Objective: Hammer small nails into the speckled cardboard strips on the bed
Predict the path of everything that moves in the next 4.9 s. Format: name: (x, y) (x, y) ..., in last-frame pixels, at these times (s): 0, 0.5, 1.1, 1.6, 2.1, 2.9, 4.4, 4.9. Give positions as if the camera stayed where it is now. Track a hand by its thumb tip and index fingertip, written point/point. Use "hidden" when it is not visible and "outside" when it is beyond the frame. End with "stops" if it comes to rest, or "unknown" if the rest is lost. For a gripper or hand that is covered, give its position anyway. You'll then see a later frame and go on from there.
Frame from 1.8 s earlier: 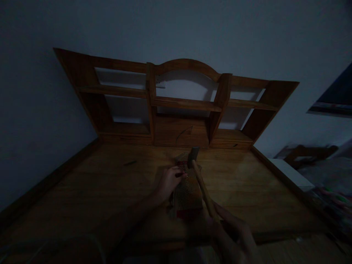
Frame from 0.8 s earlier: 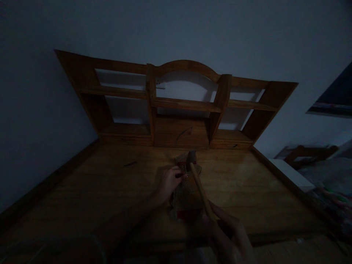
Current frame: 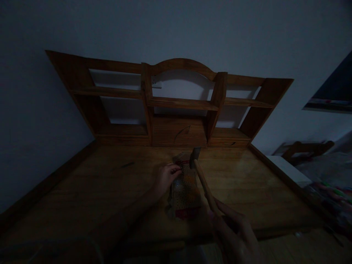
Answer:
wooden-handled hammer: (204, 183) (199, 181) (194, 181) (194, 180) (193, 180) (209, 179) (213, 184) (206, 185)
small metal nail: (181, 170) (183, 170) (182, 171) (182, 170) (182, 171) (175, 165) (181, 164) (185, 174)
left hand: (180, 171)/(182, 170) (183, 170)/(184, 170) (182, 171)/(184, 170) (182, 171)/(184, 171) (182, 172)/(184, 171) (175, 165)/(176, 163) (180, 165)/(180, 167) (184, 173)/(183, 173)
right hand: (213, 227)/(210, 214) (207, 217)/(207, 207) (202, 204)/(202, 196) (202, 202)/(202, 195) (200, 204)/(202, 196) (215, 206)/(213, 197) (223, 207)/(222, 202) (215, 225)/(214, 213)

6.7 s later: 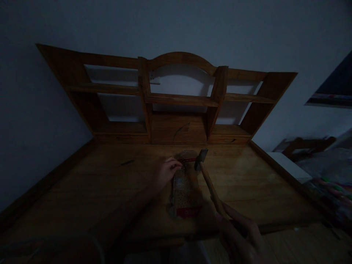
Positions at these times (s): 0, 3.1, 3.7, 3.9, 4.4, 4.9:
left hand: (181, 167)/(183, 167) (183, 170)/(185, 170) (184, 172)/(186, 172) stops

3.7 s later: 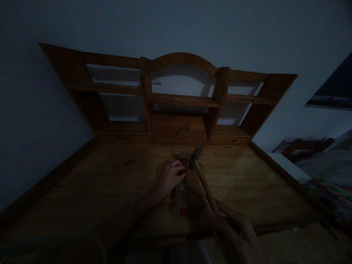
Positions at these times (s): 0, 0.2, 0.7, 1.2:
right hand: (220, 222)/(216, 211) (221, 221)/(217, 210) (216, 229)/(212, 217) (214, 235)/(210, 217)

